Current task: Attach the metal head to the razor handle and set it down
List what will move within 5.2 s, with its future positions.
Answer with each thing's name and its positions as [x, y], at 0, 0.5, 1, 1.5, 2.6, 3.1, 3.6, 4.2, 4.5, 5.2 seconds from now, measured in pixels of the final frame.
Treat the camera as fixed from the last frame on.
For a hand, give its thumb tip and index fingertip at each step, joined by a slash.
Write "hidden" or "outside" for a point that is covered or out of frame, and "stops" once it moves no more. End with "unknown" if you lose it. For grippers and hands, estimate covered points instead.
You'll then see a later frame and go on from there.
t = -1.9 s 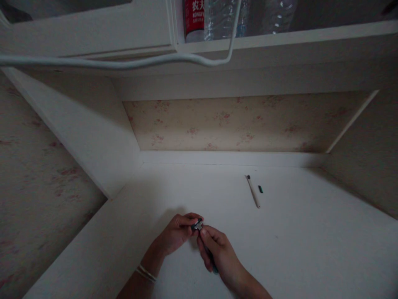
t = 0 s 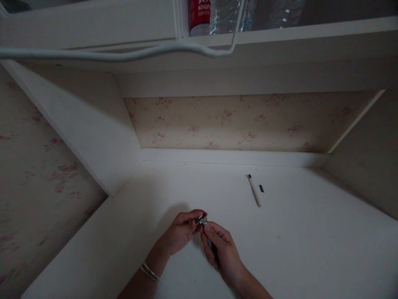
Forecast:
left hand: [195, 224]/[199, 214] [195, 227]/[200, 216] [195, 231]/[199, 222] [196, 232]/[202, 225] [192, 221]/[196, 213] [195, 224]/[201, 213] [195, 230]/[200, 219] [195, 228]/[200, 217] [196, 230]/[201, 223] [197, 232]/[202, 226]

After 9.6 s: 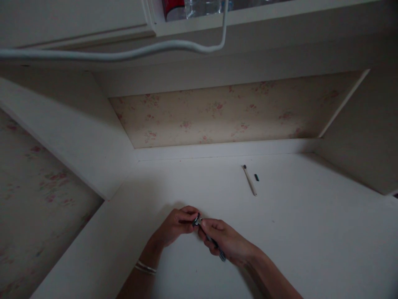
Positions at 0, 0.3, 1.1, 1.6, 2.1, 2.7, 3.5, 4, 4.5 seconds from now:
gray and black razor handle: [213, 242] [214, 244] [209, 236] [211, 238] [215, 240] [211, 227] [210, 232] [215, 238] [217, 241]
left hand: [196, 228]/[201, 222] [193, 227]/[199, 218] [191, 221]/[195, 211] [191, 227]/[194, 218] [195, 232]/[198, 228] [194, 223]/[198, 212] [197, 226]/[199, 216] [199, 235]/[202, 227] [198, 232]/[201, 226]
right hand: [202, 221]/[203, 237] [200, 229]/[200, 241] [201, 218]/[200, 233] [201, 219]/[204, 238] [203, 224]/[201, 238] [201, 222]/[201, 230] [203, 217]/[205, 234] [205, 222]/[207, 241] [206, 225]/[204, 242]

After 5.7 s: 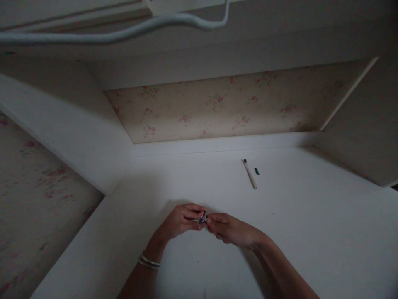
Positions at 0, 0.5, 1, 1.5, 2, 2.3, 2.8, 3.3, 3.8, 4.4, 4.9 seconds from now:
gray and black razor handle: [216, 226] [219, 235] [212, 218] [211, 214] [213, 215] [214, 217] [212, 215] [214, 214] [215, 227] [209, 228] [207, 226]
metal and green razor head: [203, 218] [201, 217] [199, 208] [200, 208] [199, 210] [199, 215] [200, 211] [202, 209] [204, 209] [202, 204] [202, 204]
left hand: [204, 230]/[207, 220] [202, 229]/[205, 219] [200, 217]/[201, 206] [201, 217]/[203, 210] [200, 220]/[203, 210] [201, 227]/[203, 214] [202, 223]/[203, 213] [203, 222]/[205, 207] [200, 212]/[203, 206] [201, 210]/[202, 205] [200, 207]/[203, 204]
right hand: [207, 219]/[212, 232] [207, 219]/[208, 234] [207, 210]/[208, 223] [206, 209]/[208, 223] [205, 214]/[204, 224] [206, 216]/[213, 231] [207, 214]/[204, 223] [207, 214]/[204, 217] [205, 213]/[204, 220] [205, 212]/[202, 211] [202, 211]/[199, 208]

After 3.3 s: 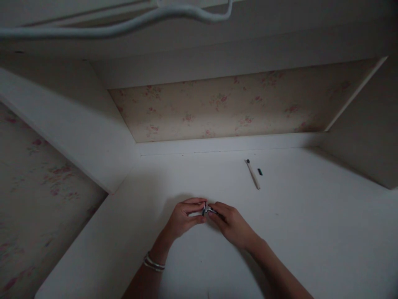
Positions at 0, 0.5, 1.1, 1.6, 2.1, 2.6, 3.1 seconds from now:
gray and black razor handle: [218, 214] [218, 227] [212, 228] [210, 226] [210, 224] [208, 219] [237, 182]
metal and green razor head: [205, 208] [207, 208] [205, 204] [205, 203] [204, 203] [201, 198] [229, 170]
left hand: [206, 221]/[208, 207] [203, 212]/[206, 206] [204, 209]/[206, 204] [203, 207]/[206, 204] [203, 208]/[205, 204] [199, 202]/[202, 199] [200, 202]/[199, 194]
right hand: [210, 214]/[207, 217] [209, 213]/[207, 220] [208, 211]/[205, 210] [205, 211]/[202, 208] [205, 210]/[202, 208] [203, 217]/[203, 207] [235, 182]/[233, 180]

